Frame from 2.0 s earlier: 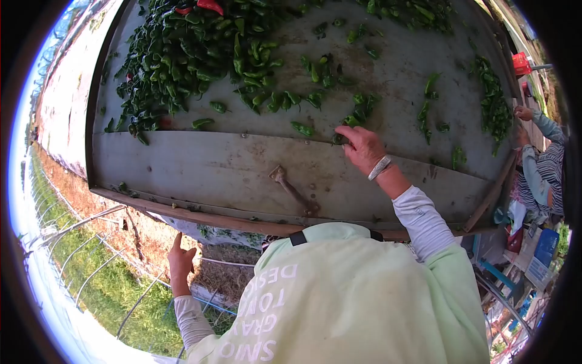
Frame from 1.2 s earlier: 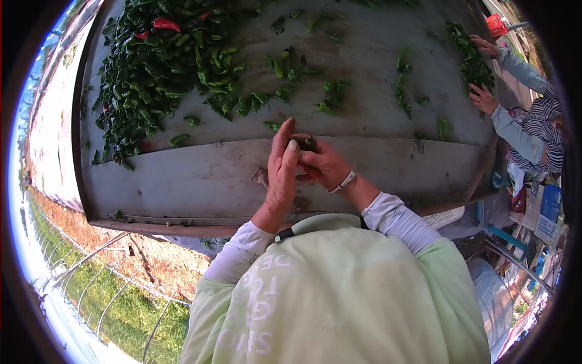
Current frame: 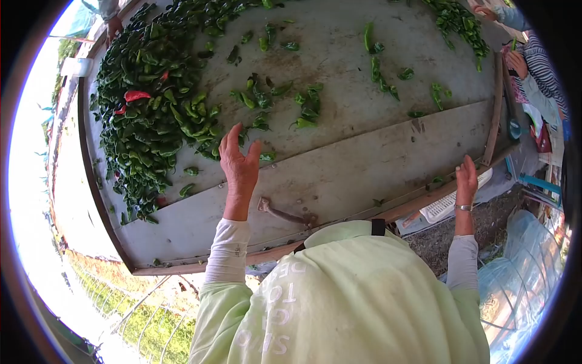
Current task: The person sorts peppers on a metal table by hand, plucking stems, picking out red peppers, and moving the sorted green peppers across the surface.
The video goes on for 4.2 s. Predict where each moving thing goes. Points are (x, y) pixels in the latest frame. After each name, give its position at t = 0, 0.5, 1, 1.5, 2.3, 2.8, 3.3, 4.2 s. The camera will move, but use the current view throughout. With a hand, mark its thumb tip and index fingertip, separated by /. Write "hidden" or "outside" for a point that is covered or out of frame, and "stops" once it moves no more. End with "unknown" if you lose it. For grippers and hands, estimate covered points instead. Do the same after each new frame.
small cluster of green peppers: (308, 105) (316, 112) (312, 115) (309, 111) (399, 68) stops
long green pepper: hidden hidden hidden hidden hidden (175, 118) (235, 85) (258, 86)
left hand: (257, 144)/(240, 127) (293, 117)/(287, 99) (273, 85)/(270, 77) (169, 210)/(166, 205) (208, 157)/(181, 144) (226, 129)/(208, 115) (212, 108)/(204, 95) (245, 81)/(241, 68)
right hand: (459, 168)/(467, 156) (379, 135)/(377, 114) (373, 127)/(370, 112) (314, 151)/(302, 135) (311, 133)/(300, 123) (351, 99)/(349, 76) (351, 98)/(348, 76) unknown

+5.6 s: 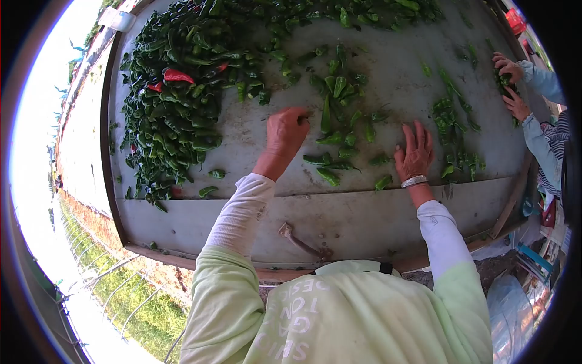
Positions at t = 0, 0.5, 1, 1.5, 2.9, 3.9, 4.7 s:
large red pepper: (178, 76) (178, 76) (183, 78) (242, 126) (283, 114) (301, 137) (317, 146)
small red pepper: (222, 67) (222, 67) (222, 67) (222, 67) (222, 67) (269, 77) (288, 110)
left hand: (300, 119)/(302, 114) (155, 254)/(147, 250) (176, 68)/(157, 69) (241, 127)/(233, 99) (288, 118)/(276, 108) (264, 77)/(261, 62) (314, 153)/(312, 134)

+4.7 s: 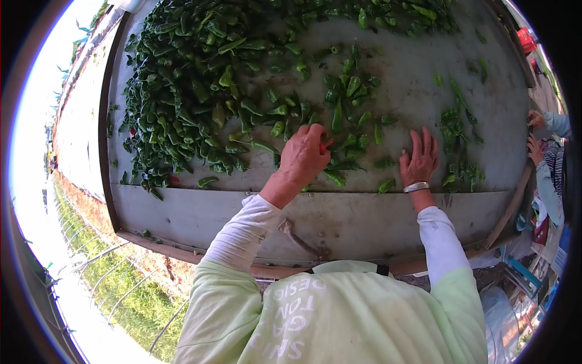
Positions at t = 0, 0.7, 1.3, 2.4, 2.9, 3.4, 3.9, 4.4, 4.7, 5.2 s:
large red pepper: (325, 144) (304, 150) (358, 189) hidden hidden hidden hidden hidden hidden hidden
small red pepper: (299, 106) (314, 142) (370, 186) hidden hidden hidden hidden hidden hidden hidden
small cluster of green peppers: (452, 136) (452, 136) (452, 136) (452, 136) (452, 136) (462, 126) (461, 126) hidden hidden hidden
handful of green peppers: hidden (351, 195) (351, 195) (351, 195) (351, 195) (351, 195) (418, 171) (467, 120) (468, 127) (468, 127)
left hand: (322, 151)/(322, 131) (326, 157)/(320, 142) (370, 191)/(372, 176) (343, 202)/(308, 172) (320, 175)/(297, 156) (313, 177)/(292, 161) stops
right hand: (404, 154)/(413, 132) (405, 156)/(414, 134) (356, 212)/(372, 173) (468, 271)/(477, 265) (447, 215)/(454, 199) (448, 166)/(458, 148) (391, 196)/(388, 186) (454, 148)/(455, 135) (413, 165)/(414, 145) (428, 116)/(427, 101)

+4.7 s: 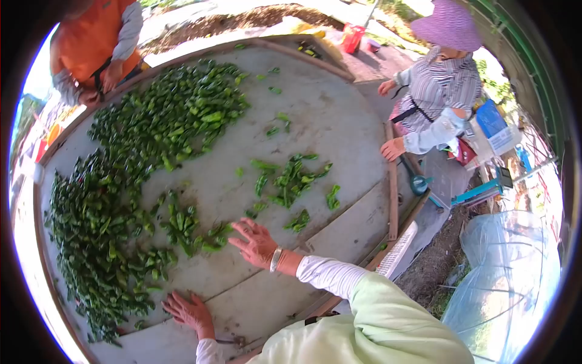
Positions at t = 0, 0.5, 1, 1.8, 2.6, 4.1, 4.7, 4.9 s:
bunch of pepper stems: hidden hidden (198, 214) (201, 216) (193, 176) (233, 144) (229, 151) (233, 156)
right hand: (245, 250)/(233, 238) (240, 206)/(232, 197) (203, 215)/(196, 214) (199, 213)/(195, 201) (191, 182)/(191, 176) (230, 146)/(234, 141) (229, 153)/(231, 152) (226, 152)/(227, 154)

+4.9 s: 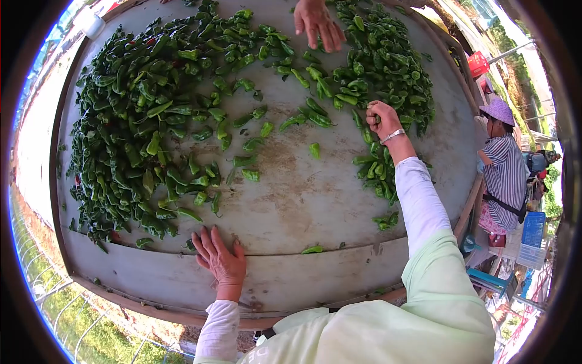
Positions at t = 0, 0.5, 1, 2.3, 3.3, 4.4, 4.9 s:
stubby dark green pepper: (191, 244) (191, 244) (191, 244) (191, 244) (193, 243) (300, 244) (300, 244)
bunch of pepper stems: (374, 118) (361, 116) (293, 94) (311, 145) (347, 297) hidden hidden
heap of green peppers: hidden hidden (187, 144) (187, 144) (187, 144) (191, 151) (216, 162)
left hand: (235, 245)/(213, 228) (234, 245)/(213, 228) (234, 245)/(212, 229) (235, 246)/(213, 230) (240, 248)/(216, 231) (161, 172)/(141, 148) (169, 190)/(168, 166)
right hand: (368, 109)/(368, 111) (358, 119)/(359, 115) (291, 96)/(289, 88) (311, 146)/(310, 143) (344, 300)/(346, 295) (319, 231)/(320, 224) (319, 231)/(320, 225)

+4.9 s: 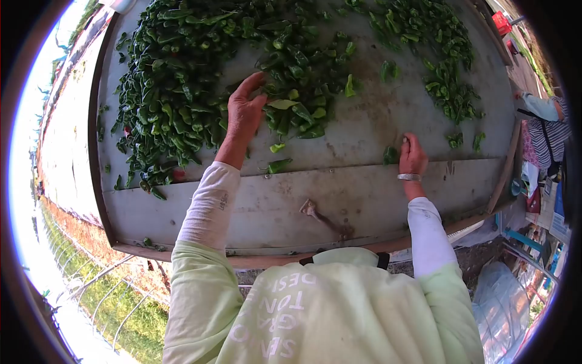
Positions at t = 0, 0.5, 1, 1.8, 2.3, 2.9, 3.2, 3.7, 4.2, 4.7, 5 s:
bunch of pepper stems: hidden hidden hidden hidden (302, 208) (372, 169) (377, 174) (374, 175) (378, 177) hidden hidden
pale green leaf: (282, 104) (272, 100) (261, 96) (272, 146) (299, 187) hidden hidden hidden hidden hidden hidden
left hand: (265, 94)/(264, 72) (300, 98)/(302, 84) (261, 87)/(265, 85) (264, 148)/(272, 138) (290, 184)/(299, 173) (285, 134)/(286, 122) (281, 117)/(283, 117) (305, 107)/(295, 99) (279, 103)/(285, 96) (301, 135)/(306, 136) (319, 116)/(318, 107)
right hand: (406, 140)/(406, 134) (406, 140)/(406, 135) (407, 141)/(407, 136) (326, 154)/(323, 149) (301, 207)/(302, 209) (375, 149)/(354, 148) (375, 157)/(359, 155) (372, 159)/(359, 155) (377, 161)/(364, 158) (353, 147)/(346, 140) (355, 155)/(349, 152)

